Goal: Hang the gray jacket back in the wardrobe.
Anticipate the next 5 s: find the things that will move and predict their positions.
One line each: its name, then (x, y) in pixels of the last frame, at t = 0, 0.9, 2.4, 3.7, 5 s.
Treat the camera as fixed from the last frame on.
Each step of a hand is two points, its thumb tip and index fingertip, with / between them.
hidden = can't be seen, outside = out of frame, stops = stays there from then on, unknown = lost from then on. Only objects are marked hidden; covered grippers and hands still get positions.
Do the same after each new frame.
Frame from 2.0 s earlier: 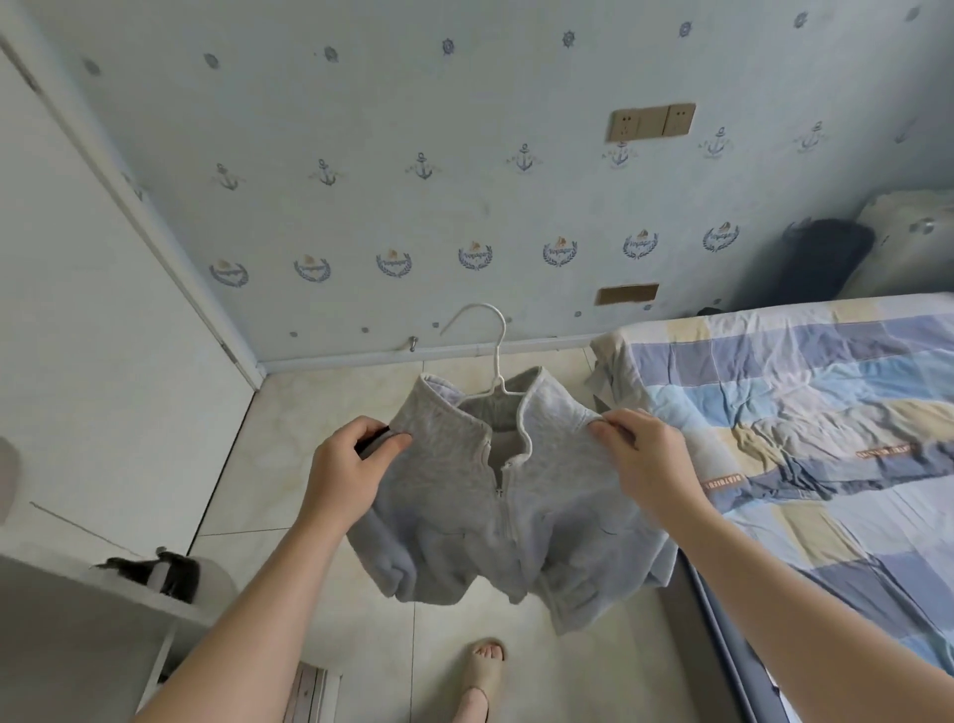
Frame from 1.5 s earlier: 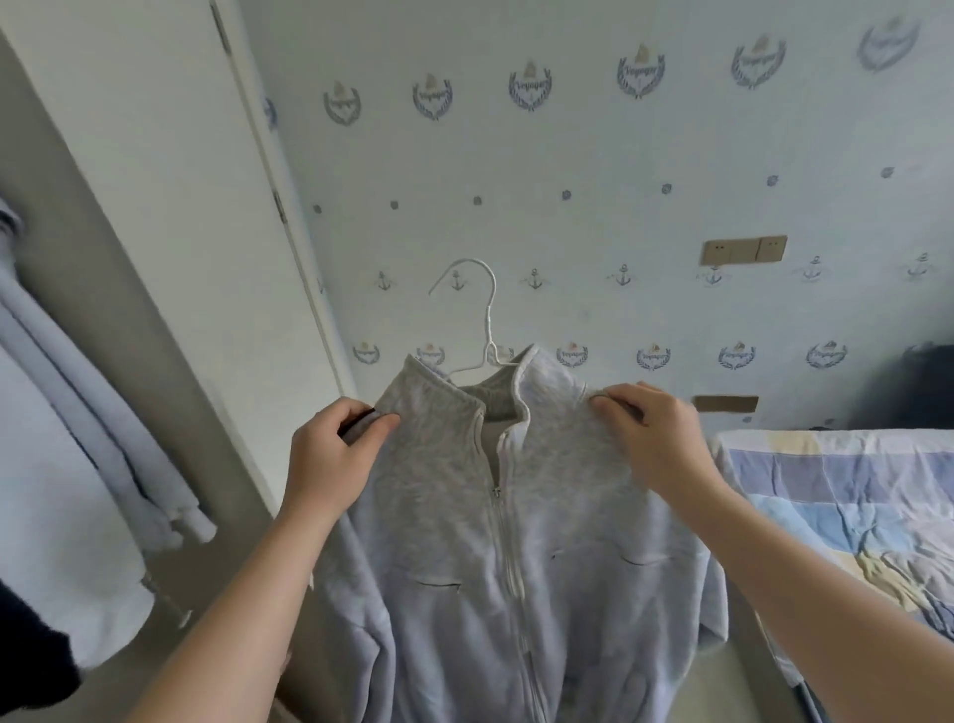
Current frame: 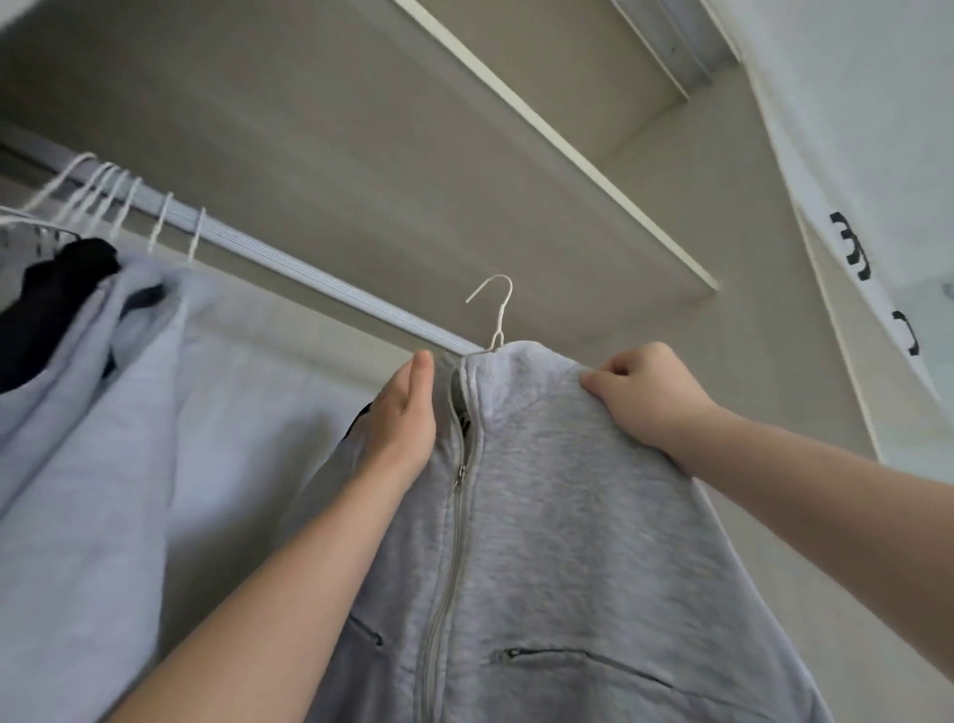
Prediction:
gray zip jacket on white hanger: (522, 552) (427, 533) (580, 573) (676, 709) (676, 709)
light gray tops on hangers: (89, 507) (89, 507) (89, 507) (89, 507) (312, 532)
bunch of dark clothes on hangers: (52, 306) (52, 306) hidden outside (150, 540)
left hand: (420, 352)/(423, 364) (414, 387)/(395, 387) (551, 456)/(526, 433) (190, 322)/(203, 323) (178, 299)/(184, 318)
right hand: (586, 374)/(602, 404) (473, 394)/(487, 411) (555, 503)/(575, 430) (315, 370)/(315, 346) (309, 354)/(295, 354)

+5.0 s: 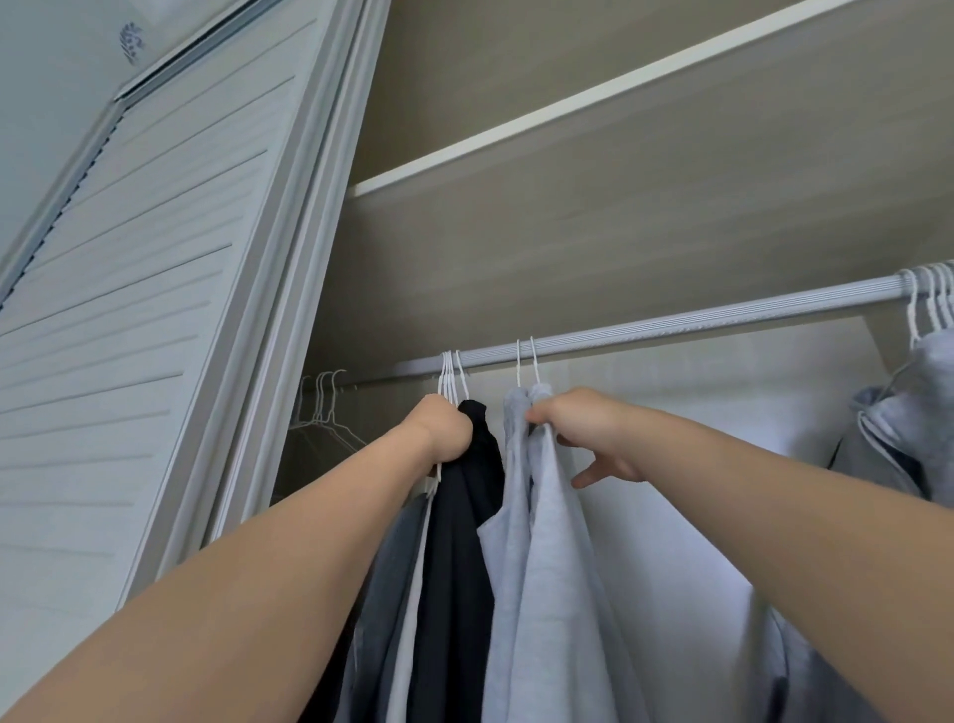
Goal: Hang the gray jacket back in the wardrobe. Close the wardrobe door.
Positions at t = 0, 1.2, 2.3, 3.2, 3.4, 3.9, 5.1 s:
white louvered sliding wardrobe door: (134, 373) (134, 373) (25, 517) (80, 554) (104, 558) (178, 565) (644, 633)
light gray tops on hangers: (552, 566) (552, 643) hidden hidden hidden hidden hidden
bunch of dark clothes on hangers: (425, 581) (325, 683) hidden hidden hidden hidden hidden
left hand: (455, 421)/(455, 434) (442, 371)/(450, 371) (47, 607)/(89, 499) (165, 669)/(203, 519) (232, 685)/(266, 528) outside/(467, 550) unknown
right hand: (533, 419)/(528, 423) (509, 373)/(532, 370) (10, 715)/(150, 515) outside/(261, 516) outside/(325, 517) outside/(603, 524) unknown

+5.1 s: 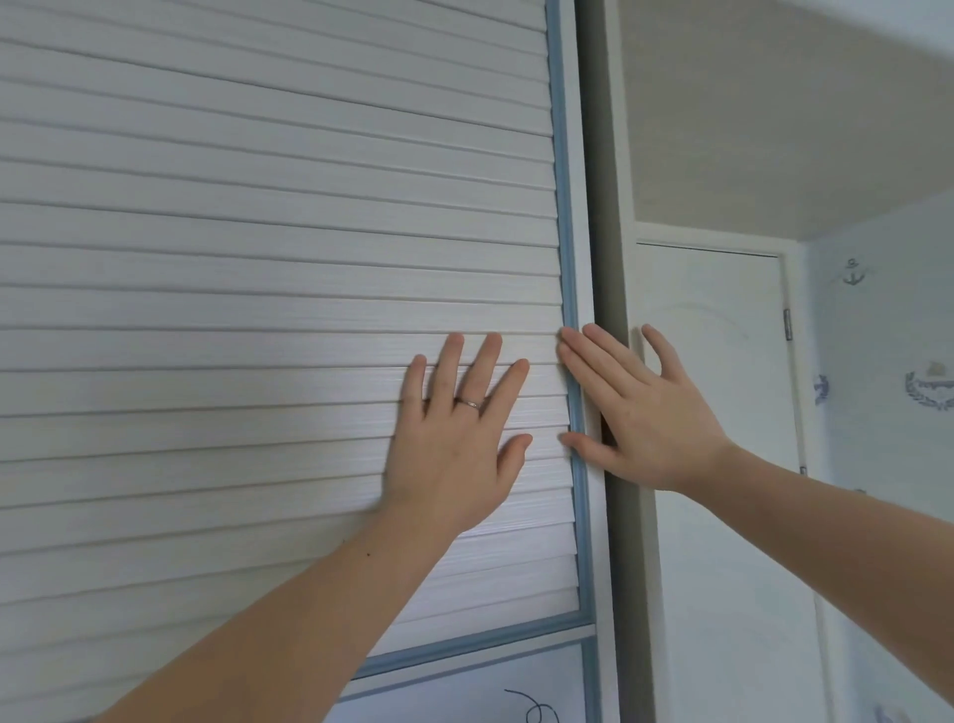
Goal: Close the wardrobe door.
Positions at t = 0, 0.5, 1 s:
white louvered sliding wardrobe door: (268, 380) (322, 383) (255, 370)
left hand: (521, 428)/(511, 356) (548, 424)/(538, 359) (524, 519)/(502, 427)
right hand: (568, 428)/(573, 342) (597, 423)/(603, 345) (620, 501)/(622, 418)

